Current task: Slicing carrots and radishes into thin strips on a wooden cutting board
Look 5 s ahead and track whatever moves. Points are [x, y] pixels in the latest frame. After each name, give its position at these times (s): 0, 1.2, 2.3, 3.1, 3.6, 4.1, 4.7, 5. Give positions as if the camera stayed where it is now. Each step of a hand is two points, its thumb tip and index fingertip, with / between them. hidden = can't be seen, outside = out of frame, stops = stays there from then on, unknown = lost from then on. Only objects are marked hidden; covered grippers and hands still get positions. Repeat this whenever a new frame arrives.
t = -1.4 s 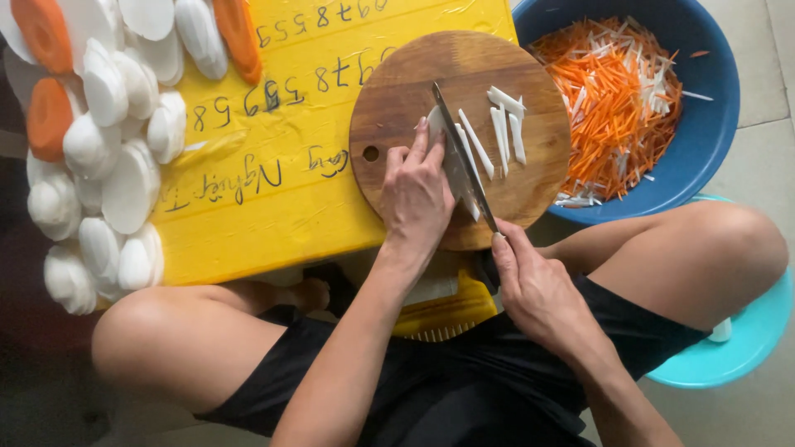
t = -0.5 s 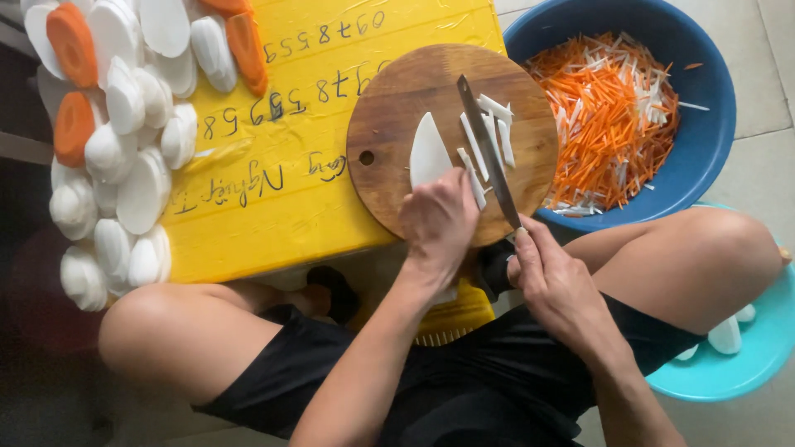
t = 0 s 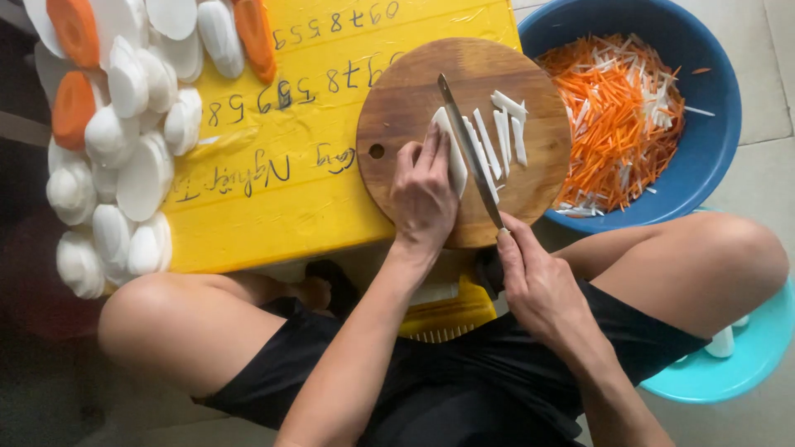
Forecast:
kitchen knife: [472, 154] [459, 144] [459, 153] [458, 158] [458, 152] [447, 142] [457, 170] [464, 143]
left hand: [441, 165]/[446, 131] [440, 169]/[444, 130] [443, 177]/[441, 132] [438, 178]/[440, 137] [440, 181]/[441, 140] [440, 185]/[441, 139] [440, 187]/[441, 144] [435, 190]/[438, 150]
right hand: [503, 238]/[493, 207] [497, 225]/[486, 203] [490, 233]/[479, 214] [495, 241]/[483, 216] [495, 235]/[485, 212] [477, 219]/[470, 198] [493, 248]/[482, 229] [492, 220]/[481, 202]

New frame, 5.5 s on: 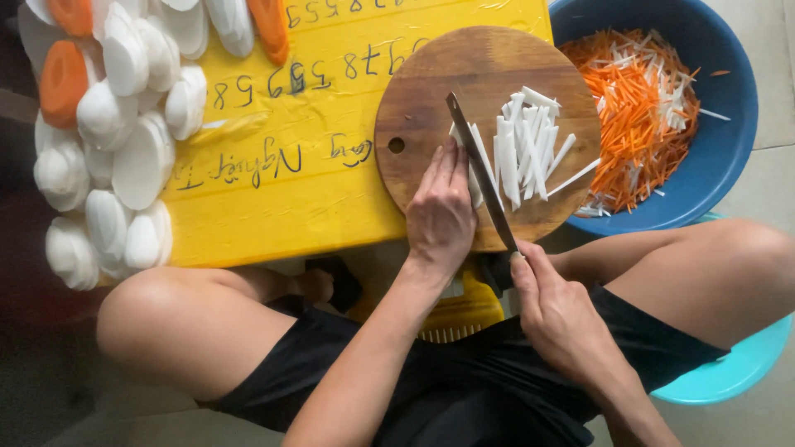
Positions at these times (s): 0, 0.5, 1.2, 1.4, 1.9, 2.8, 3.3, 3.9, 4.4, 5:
kitchen knife: [482, 174] [475, 161] [489, 164] [496, 159] [472, 176] [468, 173] [483, 170] [459, 161] [463, 179] [472, 177]
stack of long white radish slices: [468, 164] [464, 167] [459, 167] [463, 167] [460, 169] [459, 174] [456, 172] [454, 176] stops
bunch of thick white radish strips: [527, 144] [527, 144] [524, 148] [527, 147] [516, 151] [516, 151] [520, 152] [512, 157] stops
left hand: [457, 183]/[461, 145] [455, 193]/[459, 150] [451, 199]/[456, 160] [452, 199]/[458, 158] [453, 198]/[456, 152] [451, 202]/[456, 160] [448, 202]/[455, 167] [451, 203]/[454, 166] [446, 206]/[451, 170] [445, 205]/[450, 173]
right hand: [517, 264]/[508, 246] [510, 252]/[498, 221] [519, 253]/[507, 228] [527, 254]/[513, 226] [504, 264]/[493, 256] [501, 264]/[488, 237] [514, 258]/[504, 231] [485, 245]/[475, 224] [497, 270]/[487, 243] [501, 267]/[490, 244]

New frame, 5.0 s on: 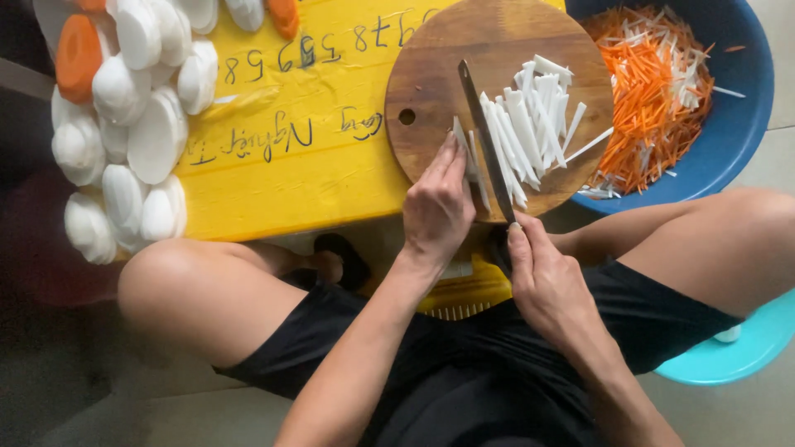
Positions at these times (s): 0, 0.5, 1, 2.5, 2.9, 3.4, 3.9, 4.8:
kitchen knife: [487, 144] [477, 151] [477, 161] [465, 149] [464, 155] [469, 138] [477, 141] [479, 133]
left hand: [458, 175]/[464, 142] [456, 153]/[458, 146] [456, 153]/[460, 150] [452, 160]/[457, 150] [451, 160]/[456, 152] [447, 157]/[449, 145] [457, 152]/[459, 144] [456, 148]/[460, 143]
right hand: [516, 233]/[504, 212] [510, 240]/[498, 220] [507, 252]/[500, 233] [502, 240]/[492, 224] [498, 243]/[489, 227] [494, 222]/[489, 204] [505, 226]/[497, 206] [508, 219]/[498, 199]

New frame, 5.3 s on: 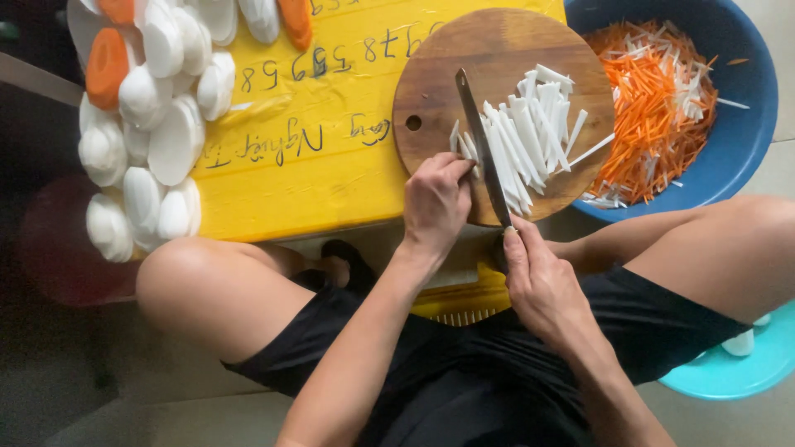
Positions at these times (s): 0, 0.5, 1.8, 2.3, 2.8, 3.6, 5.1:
kitchen knife: [483, 149] [496, 156] [525, 148] [688, 52] [538, 125] [530, 121] [524, 100]
bunch of thick white radish strips: [528, 134] [528, 134] [542, 114] [671, 66] [642, 83] stops
stack of oval white radish slices: [145, 97] [145, 97] [119, 133] [407, 100] [489, 111] [488, 115] [498, 99]
small rounded white radish piece: hidden hidden hidden hidden hidden [445, 107] [427, 104]
left hand: [468, 175]/[476, 166] [272, 115]/[281, 123] [147, 150]/[90, 120] [423, 134]/[389, 67] [508, 142]/[472, 99] [456, 115]/[434, 86] [500, 126]/[507, 96]
right hand: [510, 239]/[501, 217] [541, 225]/[534, 240] [585, 210]/[568, 206] [699, 132]/[674, 153] [556, 212]/[544, 189] [548, 207]/[536, 183] [552, 184]/[544, 166]

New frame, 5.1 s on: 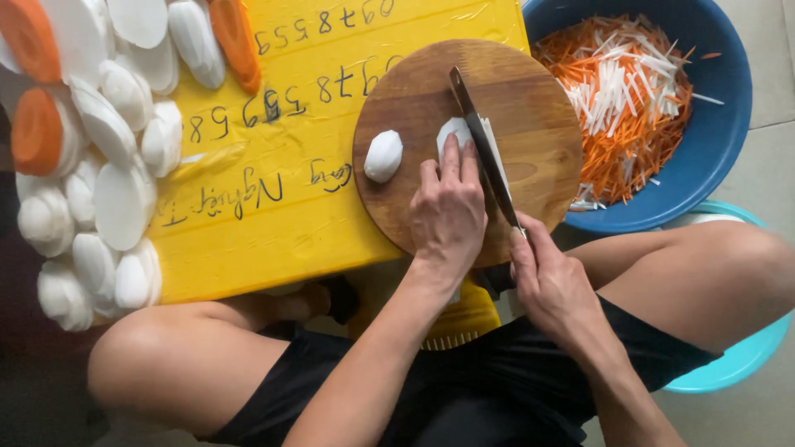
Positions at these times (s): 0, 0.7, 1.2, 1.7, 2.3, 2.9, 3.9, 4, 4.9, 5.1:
kitchen knife: [484, 149] [476, 141] [484, 164] [488, 156] [475, 154] [480, 164] [483, 178] [473, 166] [482, 180] [469, 159]
left hand: [462, 176]/[468, 143] [461, 186]/[468, 141] [456, 186]/[463, 147] [458, 187]/[464, 144] [464, 189]/[462, 140] [455, 182]/[459, 143] [456, 193]/[458, 151] [456, 196]/[458, 151] [459, 180]/[457, 150] [459, 197]/[457, 153]
right hand: [516, 240]/[509, 215] [503, 229]/[493, 206] [521, 260]/[511, 229] [520, 247]/[510, 221] [506, 245]/[498, 218] [520, 259]/[509, 233] [522, 270]/[511, 243] [505, 251]/[494, 233] [524, 273]/[515, 251] [502, 247]/[491, 225]

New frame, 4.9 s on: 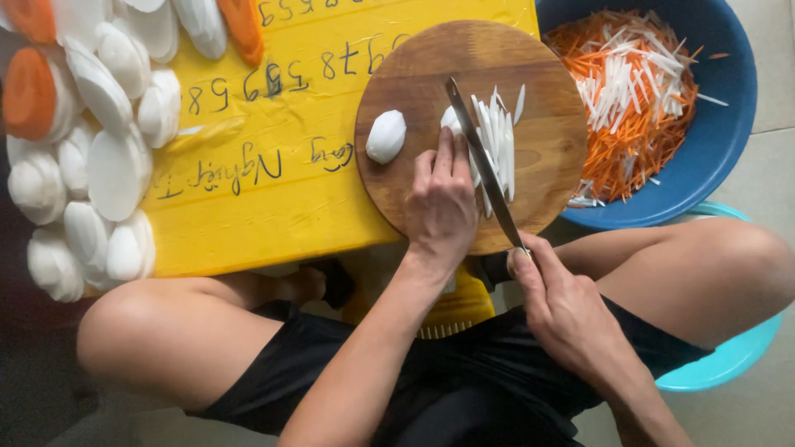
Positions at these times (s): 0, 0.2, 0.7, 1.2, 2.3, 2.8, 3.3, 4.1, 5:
kitchen knife: [483, 164] [471, 142] [475, 149] [485, 149] [467, 144] [475, 159] [461, 149] [459, 155] [464, 161]
stack of oval white radish slices: [460, 142] [459, 143] [459, 143] [459, 145] [459, 149] [459, 152] [454, 153] [453, 159] [452, 162]
left hand: [459, 163]/[459, 133] [458, 182]/[458, 136] [457, 183]/[457, 138] [455, 179]/[456, 138] [457, 181]/[458, 140] [457, 183]/[454, 144] [457, 184]/[454, 143] [455, 186]/[452, 149] [443, 165]/[441, 159]
right hand: [520, 260]/[513, 238] [499, 233]/[490, 212] [516, 249]/[506, 219] [517, 239]/[507, 218] [495, 234]/[486, 209] [513, 254]/[500, 225] [492, 236]/[483, 213] [494, 244]/[483, 220] [507, 256]/[494, 226]

